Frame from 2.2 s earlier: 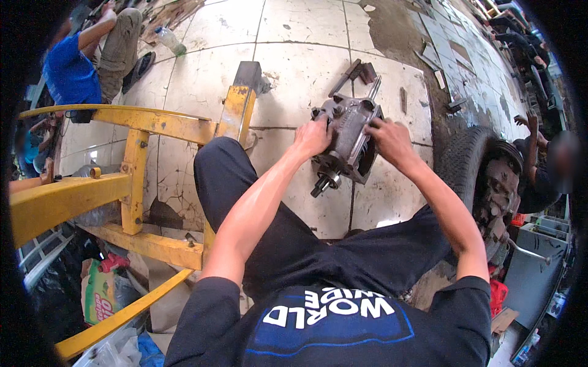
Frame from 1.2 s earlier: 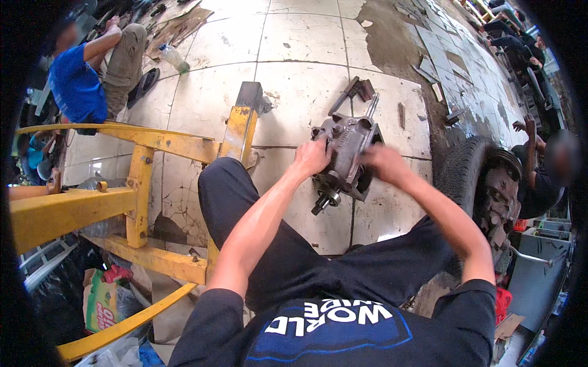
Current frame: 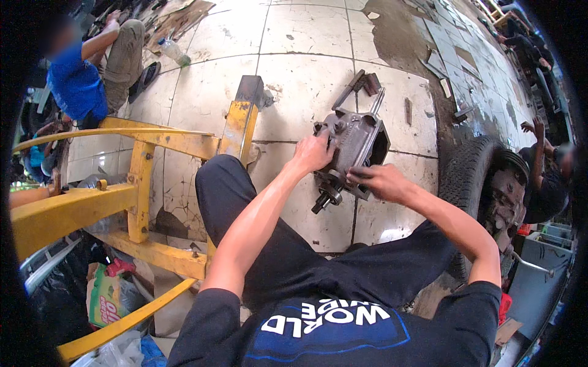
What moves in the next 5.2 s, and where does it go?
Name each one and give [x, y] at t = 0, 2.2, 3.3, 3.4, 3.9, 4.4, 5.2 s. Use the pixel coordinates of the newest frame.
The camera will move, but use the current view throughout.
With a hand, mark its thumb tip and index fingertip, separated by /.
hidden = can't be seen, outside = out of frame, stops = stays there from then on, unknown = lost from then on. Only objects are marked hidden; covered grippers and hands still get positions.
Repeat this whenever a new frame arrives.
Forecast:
rolled brown sandpaper: [358, 174] [372, 142] [364, 161] [363, 160] [367, 152] [363, 163] [360, 167]
right hand: [378, 158]/[360, 152] [380, 151]/[364, 143] [370, 174]/[361, 167] [371, 173]/[359, 166] [373, 167]/[367, 162] [366, 176]/[364, 174] [370, 177]/[357, 172]

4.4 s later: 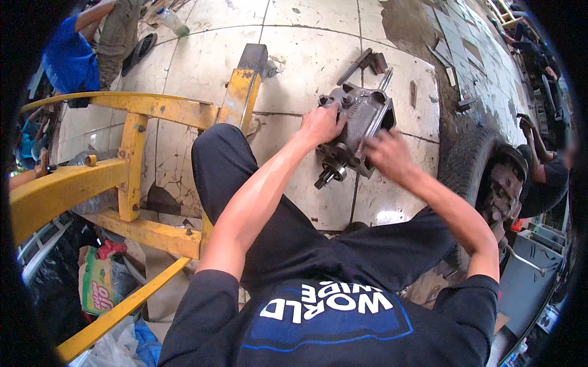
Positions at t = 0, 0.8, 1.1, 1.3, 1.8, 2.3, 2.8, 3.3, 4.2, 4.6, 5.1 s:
rolled brown sandpaper: [370, 140] [367, 144] [376, 127] [374, 127] [369, 147] [375, 127] [382, 125] [387, 118] [387, 111] [366, 153] [373, 148]
right hand: [372, 154]/[371, 152] [376, 155]/[364, 149] [385, 144]/[371, 137] [383, 146]/[370, 135] [381, 150]/[370, 144] [380, 147]/[372, 139] [386, 142]/[377, 129] [394, 135]/[379, 120] [392, 129]/[378, 112] [378, 163]/[361, 155] [383, 150]/[365, 143]

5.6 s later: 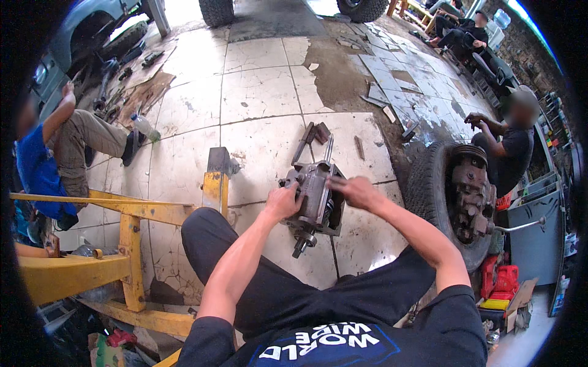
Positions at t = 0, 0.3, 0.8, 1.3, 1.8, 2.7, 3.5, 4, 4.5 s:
gray metal gearbox with shafts: [316, 197] [314, 197] [315, 197] [310, 198] [311, 199] [307, 208] stops
rolled brown sandpaper: [335, 182] [336, 179] [323, 211] [328, 190] [333, 180] [328, 200] [311, 215] [303, 223] [306, 222]
left hand: [302, 195]/[295, 184] [300, 197]/[296, 184] [302, 198]/[295, 185] [314, 221]/[278, 193] [313, 216]/[290, 211] [286, 218]/[274, 203] [280, 179]/[272, 179] [281, 180]/[284, 189] [287, 181]/[288, 190]
right hand: [347, 194]/[328, 187] [344, 193]/[328, 187] [337, 218]/[321, 214] [336, 204]/[321, 198] [343, 193]/[327, 184] [340, 213]/[323, 201] [322, 230]/[310, 214] [314, 236]/[299, 220] [313, 234]/[301, 223]

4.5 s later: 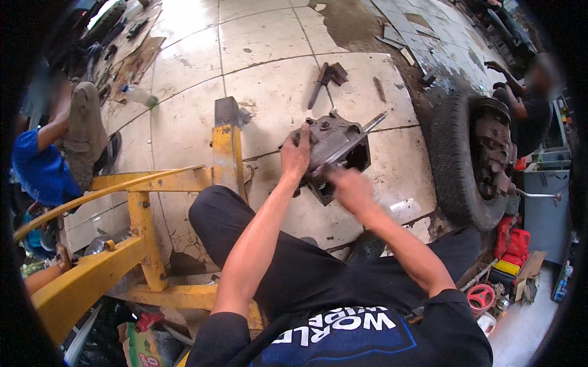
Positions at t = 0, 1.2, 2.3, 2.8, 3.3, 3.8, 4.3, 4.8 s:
rolled brown sandpaper: [332, 172] [336, 166] [399, 143] [369, 148] [352, 146] [358, 146] [357, 142] [357, 147]
left hand: [308, 126]/[309, 136] [293, 131]/[302, 131] [388, 187]/[379, 163] [272, 136]/[261, 127] [245, 127]/[271, 118] [255, 118]/[281, 115] [252, 116]/[277, 111] [261, 112]/[284, 109]
right hand: [341, 184]/[326, 172] [345, 182]/[330, 169] [402, 154]/[396, 132] [379, 164]/[368, 144] [353, 165]/[341, 146] [359, 168]/[348, 140] stops

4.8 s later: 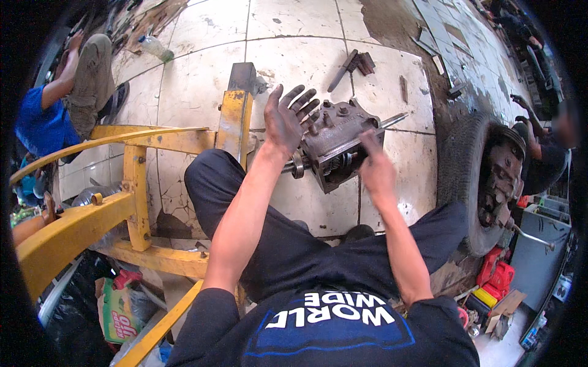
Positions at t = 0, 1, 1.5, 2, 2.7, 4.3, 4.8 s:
rolled brown sandpaper: [370, 140] [345, 151] [336, 157] [321, 161] [390, 148] [303, 134] [305, 127]
left hand: [279, 84]/[303, 86] [292, 97]/[297, 97] [294, 99]/[297, 98] [295, 102]/[295, 100] [294, 100]/[293, 101] [297, 149]/[293, 137] [299, 148]/[296, 140]
right hand: [370, 159]/[361, 134] [349, 167]/[338, 145] [346, 171]/[331, 151] [348, 169]/[338, 149] [391, 161]/[381, 140] [310, 143]/[303, 132] [312, 134]/[302, 123]

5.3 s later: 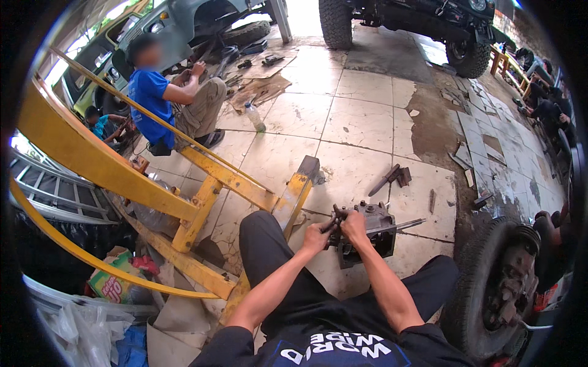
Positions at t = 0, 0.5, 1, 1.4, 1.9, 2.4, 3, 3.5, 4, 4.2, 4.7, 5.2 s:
rolled brown sandpaper: [338, 215] [341, 216] [343, 214] [341, 215] [349, 219] [349, 215] [342, 215] [332, 215] [340, 216] [344, 222] [342, 223] [358, 216]
left hand: [335, 227]/[334, 219] [336, 226]/[335, 217] [332, 217]/[328, 218] [283, 173]/[296, 183] [326, 176]/[329, 183] [335, 174]/[338, 180] [323, 182]/[320, 187] [313, 192]/[327, 200] [329, 200]/[316, 205] [326, 208]/[317, 207] [331, 218]/[325, 218] [347, 194]/[346, 197]
right hand: [344, 221]/[341, 212] [341, 222]/[340, 212] [342, 221]/[341, 211] [340, 219]/[340, 211] [347, 225]/[348, 217] [352, 221]/[350, 214] [342, 221]/[343, 217] [336, 222]/[334, 218] [342, 223]/[342, 223] [345, 226]/[345, 226] [341, 229]/[343, 224] [363, 217]/[358, 213]

